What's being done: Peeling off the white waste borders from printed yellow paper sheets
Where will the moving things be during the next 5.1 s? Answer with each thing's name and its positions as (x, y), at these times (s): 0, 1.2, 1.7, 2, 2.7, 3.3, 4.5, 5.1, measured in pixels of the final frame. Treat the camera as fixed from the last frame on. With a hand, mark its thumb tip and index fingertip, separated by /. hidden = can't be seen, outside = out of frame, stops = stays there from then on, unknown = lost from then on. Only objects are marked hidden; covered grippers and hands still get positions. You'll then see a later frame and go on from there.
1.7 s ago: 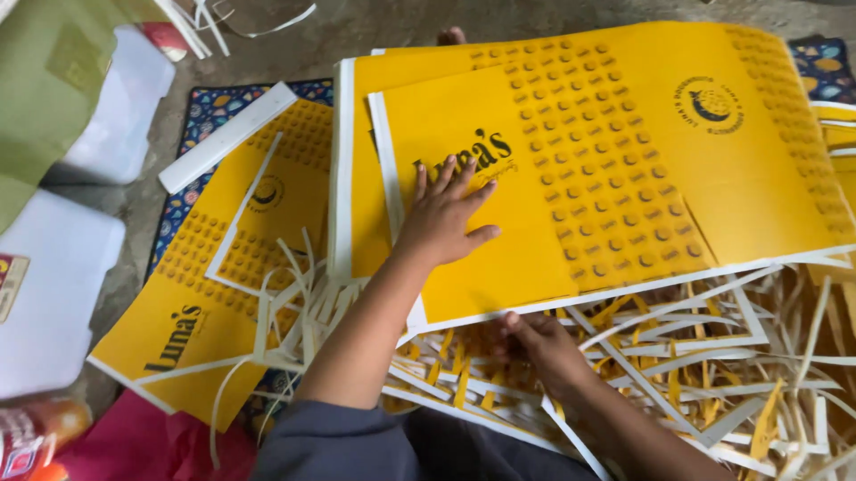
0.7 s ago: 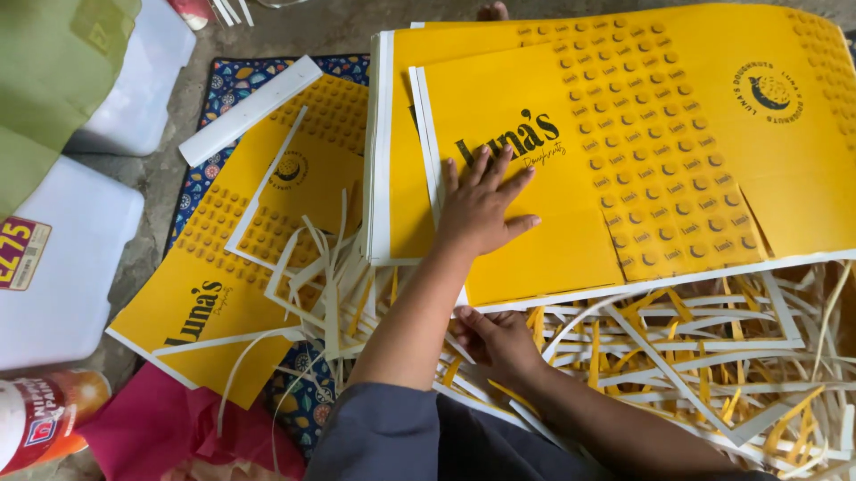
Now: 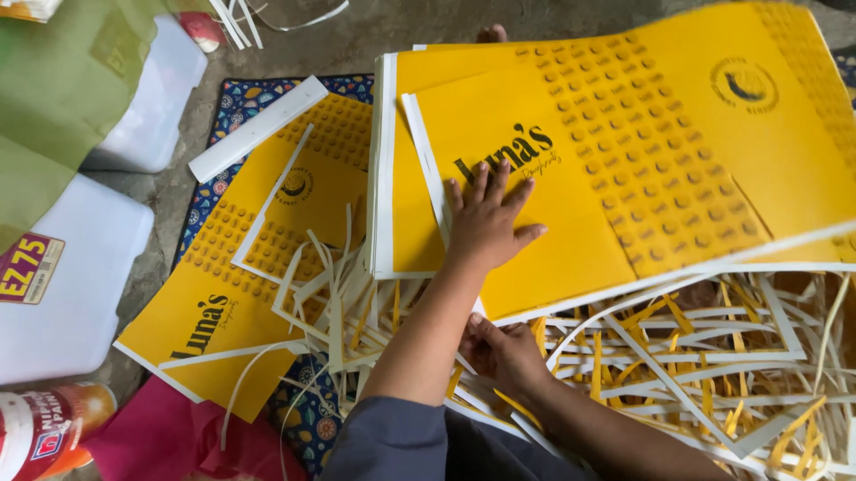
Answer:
yellow printed Luna's paper sheet: (662, 152) (671, 206) (685, 202) (671, 210) (650, 210) (573, 206) (552, 184) (554, 182)
white paper border strip: (629, 287) (625, 331) (621, 342) (623, 338) (601, 357) (635, 367) (610, 374) (604, 377)
left hand: (543, 227)/(530, 178) (504, 238)/(518, 195) (670, 225)/(634, 168) (637, 235)/(615, 174) (693, 222)/(667, 174) (566, 216)/(577, 162) (664, 254)/(668, 203) (681, 219)/(640, 160)
right hand: (476, 314)/(472, 339) (631, 330)/(633, 351) (615, 344)/(610, 357) (666, 349)/(637, 354) (637, 357)/(623, 367) (691, 381)/(670, 384) (753, 426)/(708, 409) (662, 402)/(666, 428)

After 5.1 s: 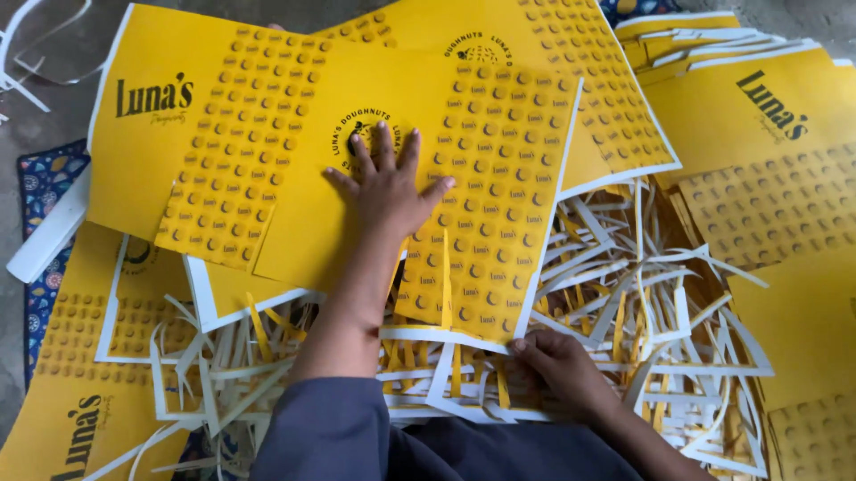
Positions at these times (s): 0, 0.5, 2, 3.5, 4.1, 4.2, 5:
yellow printed Luna's paper sheet: (334, 174) (337, 167) (367, 183) (374, 182) (375, 181) (373, 182) (339, 165)
white paper border strip: (461, 339) (464, 348) (463, 249) (473, 253) (475, 250) (473, 253) (471, 280)
left hand: (452, 175)/(411, 126) (454, 176)/(414, 126) (437, 219)/(433, 153) (428, 244)/(436, 177) (430, 245)/(437, 179) (429, 246)/(437, 180) (440, 197)/(419, 143)
right hand: (514, 344)/(523, 366) (520, 352)/(519, 370) (516, 285)/(512, 312) (585, 273)/(571, 286) (583, 276)/(570, 288) (595, 270)/(572, 288) (589, 339)/(593, 343)

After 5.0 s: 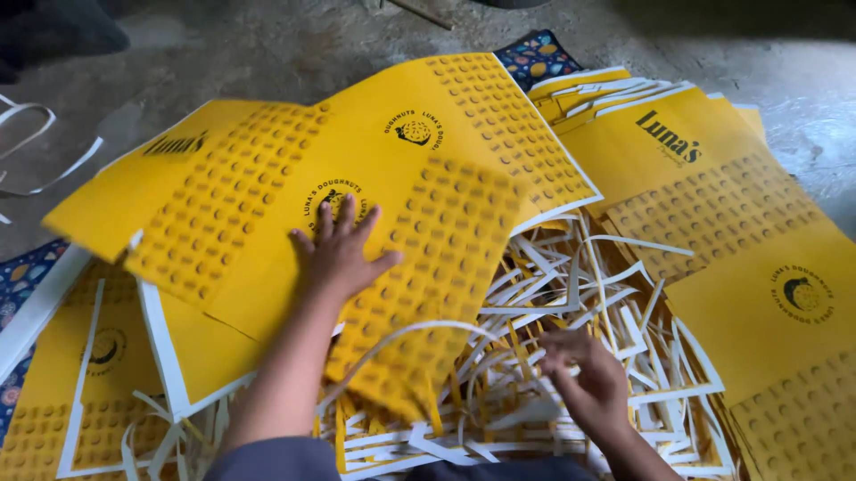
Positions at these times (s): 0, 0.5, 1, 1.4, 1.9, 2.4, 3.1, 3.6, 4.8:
yellow printed Luna's paper sheet: (308, 234) (350, 229) (344, 215) (429, 182) (734, 260) (743, 269) stops
left hand: (400, 252)/(376, 207) (475, 203)/(437, 162) (471, 321)/(465, 269) (536, 308)/(544, 251) (645, 337)/(678, 306) (645, 332)/(675, 298) (422, 310)/(415, 272) (310, 331)/(295, 299) (286, 353)/(294, 326)
right hand: (547, 362)/(551, 365) (518, 473)/(506, 479) (608, 220)/(607, 216) (696, 259)/(691, 249) outside (839, 421)/outside (686, 363)/(697, 331) (510, 271)/(501, 239) (422, 289)/(392, 270)

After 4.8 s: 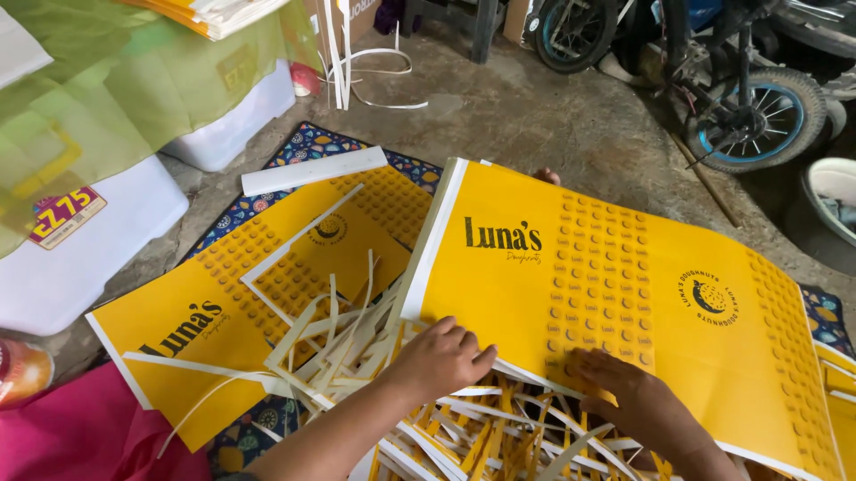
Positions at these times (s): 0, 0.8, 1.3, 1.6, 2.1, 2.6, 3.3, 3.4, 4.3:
yellow printed Luna's paper sheet: (642, 297) (644, 297) (657, 303) (627, 301) (647, 323) (646, 308) (657, 314) (658, 318) (663, 320)
white paper border strip: (435, 240) (444, 226) (412, 306) (470, 379) (514, 417) (499, 401) (491, 387) (492, 382) (495, 392)
left hand: (462, 356)/(492, 344) (497, 312)/(521, 304) (532, 439)/(556, 426) outside/(585, 466) (513, 376)/(520, 340) (452, 298)/(440, 285) (437, 298)/(420, 294) (450, 312)/(431, 303) (480, 381)/(482, 388)
right hand: (584, 403)/(571, 365) (607, 377)/(588, 350) (695, 388)/(677, 378) (721, 436)/(685, 390) (598, 339)/(592, 316) (547, 334)/(548, 302) (537, 338)/(551, 294) (538, 336)/(553, 296) (540, 332)/(555, 294)

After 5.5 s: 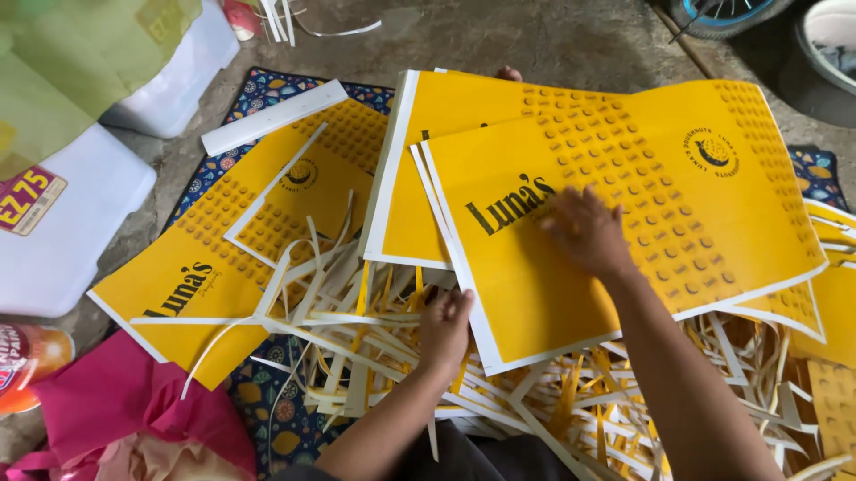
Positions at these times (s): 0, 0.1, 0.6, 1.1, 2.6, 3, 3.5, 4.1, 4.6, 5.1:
white paper border strip: (457, 267) (457, 264) (456, 265) (457, 247) (457, 253) (456, 248) (476, 329) (490, 338) stops
left hand: (468, 297)/(470, 310) (476, 300)/(478, 313) (469, 302)/(471, 317) (480, 285)/(478, 295) (484, 328)/(480, 320) (487, 331)/(464, 305) (553, 240)/(546, 197) (561, 242)/(550, 203) stops
right hand: (544, 225)/(550, 200) (531, 242)/(538, 208) (528, 236)/(537, 207) (536, 227)/(538, 198) (497, 228)/(512, 197) (518, 223)/(526, 209) (516, 335)/(503, 350) (529, 321)/(513, 343) (617, 312)/(595, 322) (597, 312)/(575, 325)

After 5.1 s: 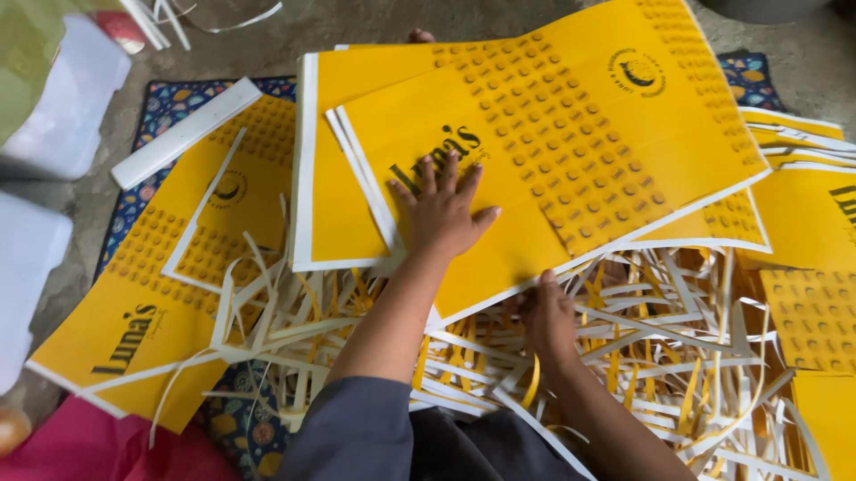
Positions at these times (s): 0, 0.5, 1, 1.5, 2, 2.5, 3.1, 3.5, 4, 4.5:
yellow printed Luna's paper sheet: (568, 147) (572, 146) (570, 140) (544, 114) (547, 109) (551, 113) (588, 189) (592, 188) (594, 183) (546, 189)
white paper border strip: (444, 321) (447, 320) (447, 320) (477, 311) (483, 318) (489, 312) (486, 294) (510, 293) (534, 313) (505, 306)
left hand: (495, 205)/(476, 166) (497, 203)/(479, 167) (496, 201)/(477, 166) (493, 186)/(469, 155) (493, 180)/(467, 151) (496, 190)/(472, 155) (448, 214)/(455, 184) (540, 194)/(516, 148) (539, 196)/(518, 148) (504, 187)/(496, 148)
right hand: (549, 271)/(530, 287) (433, 319)/(437, 339) (430, 320)/(433, 341) (457, 302)/(462, 326) (463, 315)/(470, 339) (478, 314)/(488, 339) (560, 308)/(519, 315) (547, 303)/(537, 314) (565, 311)/(547, 324) (553, 316)/(541, 330)

